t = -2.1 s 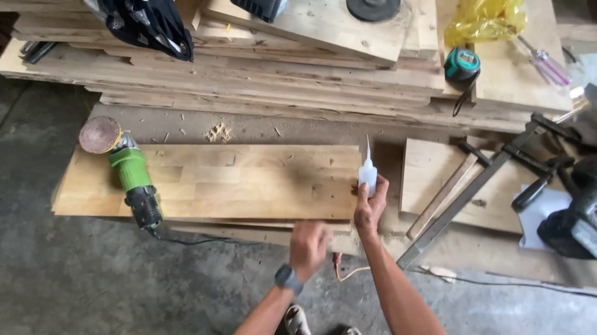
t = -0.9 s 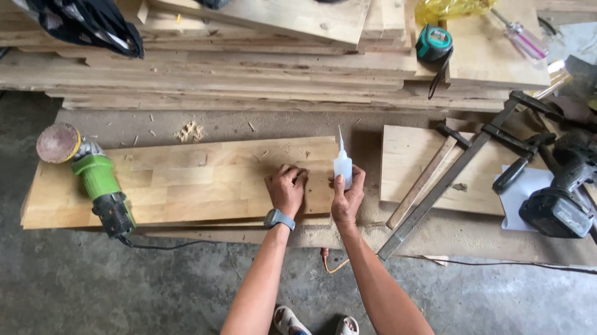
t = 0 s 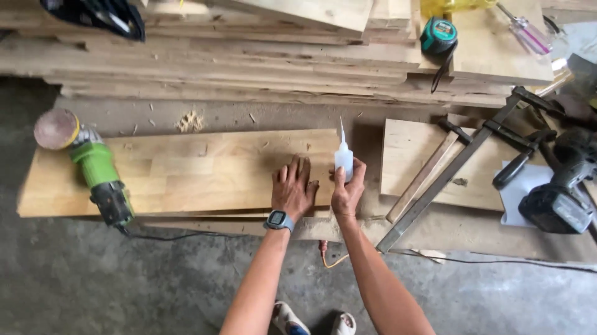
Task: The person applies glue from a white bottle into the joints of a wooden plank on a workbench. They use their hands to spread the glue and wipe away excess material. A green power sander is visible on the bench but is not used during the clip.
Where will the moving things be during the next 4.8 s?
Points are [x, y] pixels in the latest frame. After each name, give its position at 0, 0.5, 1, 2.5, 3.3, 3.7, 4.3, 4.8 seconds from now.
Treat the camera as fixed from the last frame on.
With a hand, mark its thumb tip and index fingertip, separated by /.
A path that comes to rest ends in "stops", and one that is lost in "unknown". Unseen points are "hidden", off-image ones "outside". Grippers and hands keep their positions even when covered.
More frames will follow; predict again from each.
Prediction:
white plastic glue bottle: [343, 162] [343, 158] [344, 160] [351, 183] [347, 180] stops
left hand: [317, 179]/[308, 158] [318, 178]/[306, 154] [319, 180]/[314, 162] [260, 166]/[239, 147] stops
right hand: [343, 164]/[349, 156] [343, 164]/[349, 156] [343, 163]/[349, 155] [350, 180]/[358, 183] [343, 176]/[355, 176] [342, 175]/[356, 173] [341, 173]/[354, 172] [337, 174]/[352, 171]

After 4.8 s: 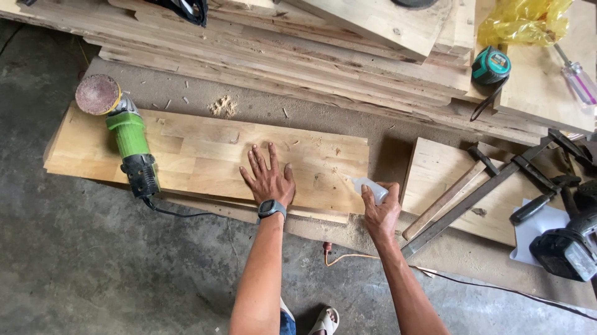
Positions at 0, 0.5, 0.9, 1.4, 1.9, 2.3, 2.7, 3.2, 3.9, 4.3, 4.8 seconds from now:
left hand: [288, 166]/[270, 145] [288, 165]/[270, 145] [288, 166]/[270, 145] [288, 165]/[270, 145] [288, 165]/[269, 144] [289, 166]/[270, 143] [219, 115]/[226, 106] [230, 113]/[232, 108] [335, 184]/[332, 184] [334, 194]/[334, 184] [340, 205]/[330, 175]
right hand: [363, 186]/[376, 185] [361, 186]/[374, 185] [361, 185]/[374, 183] [361, 184]/[375, 182] [368, 186]/[380, 183] [373, 191]/[386, 188] [365, 193]/[378, 182] [369, 193]/[379, 186] [368, 187]/[372, 177] stops

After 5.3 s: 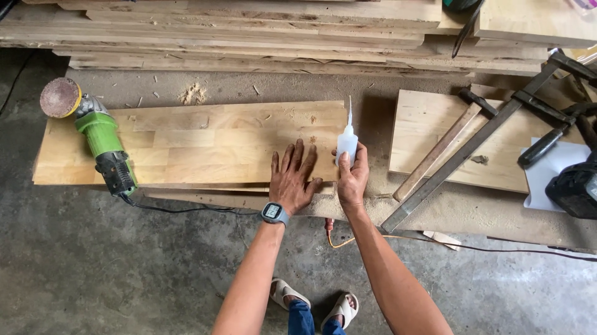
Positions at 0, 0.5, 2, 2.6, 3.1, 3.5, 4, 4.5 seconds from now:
white plastic glue bottle: [347, 147] [367, 176] [356, 173] [354, 173] [353, 171] [354, 169] [357, 171] [366, 165]
left hand: [324, 176]/[315, 146] [316, 181]/[283, 138] [314, 182]/[290, 140] [315, 182]/[290, 140] [315, 183]/[291, 140] [316, 183]/[291, 140] [314, 182]/[290, 140] [314, 191]/[291, 142]
right hand: [346, 151]/[349, 139] [365, 174]/[376, 170] [343, 170]/[362, 166] [343, 170]/[361, 166] [341, 168]/[360, 164] [342, 167]/[361, 163] [346, 168]/[362, 165] [358, 172]/[374, 163]

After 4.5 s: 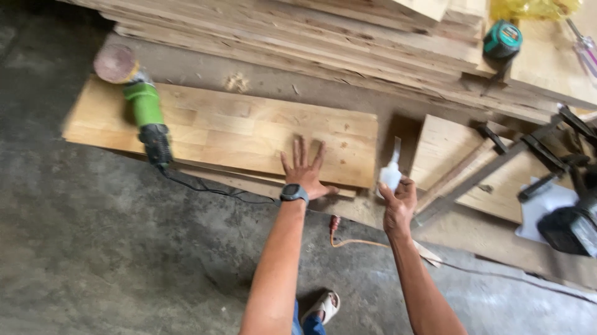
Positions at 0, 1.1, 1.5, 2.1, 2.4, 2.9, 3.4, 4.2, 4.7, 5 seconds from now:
white plastic glue bottle: [390, 177] [377, 180] [376, 176] [380, 198] [382, 213] [379, 222] [374, 222] [382, 200] [377, 197] [377, 196]
left hand: [339, 192]/[325, 145] [237, 92]/[239, 85] [278, 116]/[286, 119] [341, 181]/[338, 180] [339, 175]/[338, 168] [335, 171]/[335, 152] [333, 167]/[335, 152] [326, 193]/[312, 146] stops
right hand: [383, 182]/[397, 176] [366, 177]/[381, 174] [362, 173]/[380, 172] [369, 198]/[382, 192] [372, 215]/[384, 207] [367, 223]/[377, 216] [365, 229]/[383, 217] [369, 199]/[382, 193] [364, 195]/[378, 189] [365, 194]/[380, 188]

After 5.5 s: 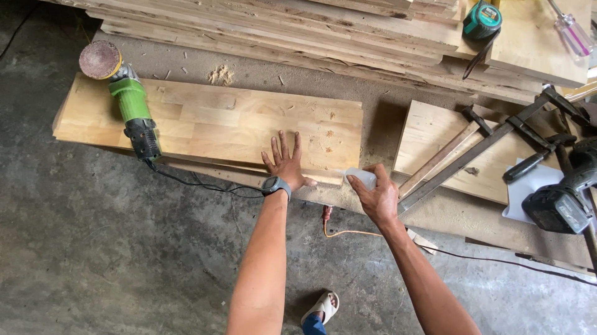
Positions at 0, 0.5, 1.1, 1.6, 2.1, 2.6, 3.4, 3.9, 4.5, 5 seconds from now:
white plastic glue bottle: [360, 179] [360, 177] [359, 177] [359, 178] [359, 177] [370, 176] [531, 180] hidden hidden hidden
green power sander: [131, 100] [131, 100] [131, 100] [131, 100] [131, 100] [131, 100] [131, 100] [131, 100] [131, 100] [115, 98]
left hand: [314, 184]/[296, 133] [313, 184]/[296, 134] [314, 184]/[296, 134] [314, 184]/[297, 134] [314, 184]/[296, 134] [315, 184]/[296, 134] [315, 189]/[295, 137] [288, 192]/[294, 158] [165, 150]/[136, 148] [145, 131]/[117, 124]
right hand: [348, 178]/[362, 171] [347, 177]/[361, 171] [347, 176]/[361, 171] [346, 177]/[361, 170] [346, 176]/[361, 169] [364, 183]/[380, 174] [500, 165]/[520, 171] unknown

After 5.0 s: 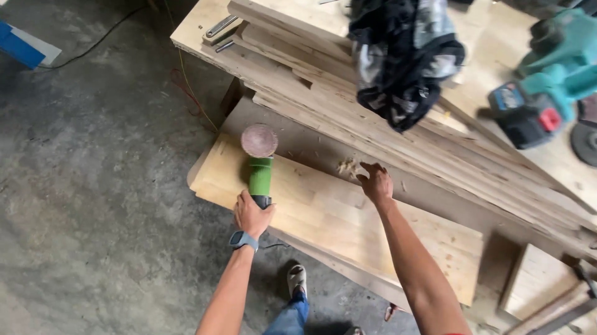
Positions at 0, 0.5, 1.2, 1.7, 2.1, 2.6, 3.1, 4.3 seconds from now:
green power sander: [260, 177] [234, 164] stops
left hand: [273, 207]/[249, 195] [249, 195]/[221, 177] [364, 219]/[367, 194] [340, 183]/[340, 171] [338, 158]/[341, 158] [357, 201]/[356, 202] [366, 222]/[364, 194] [349, 228]/[363, 208]
right hand: [359, 177]/[361, 165] [358, 174]/[357, 170] [387, 236]/[387, 229] [390, 241]/[388, 235] stops

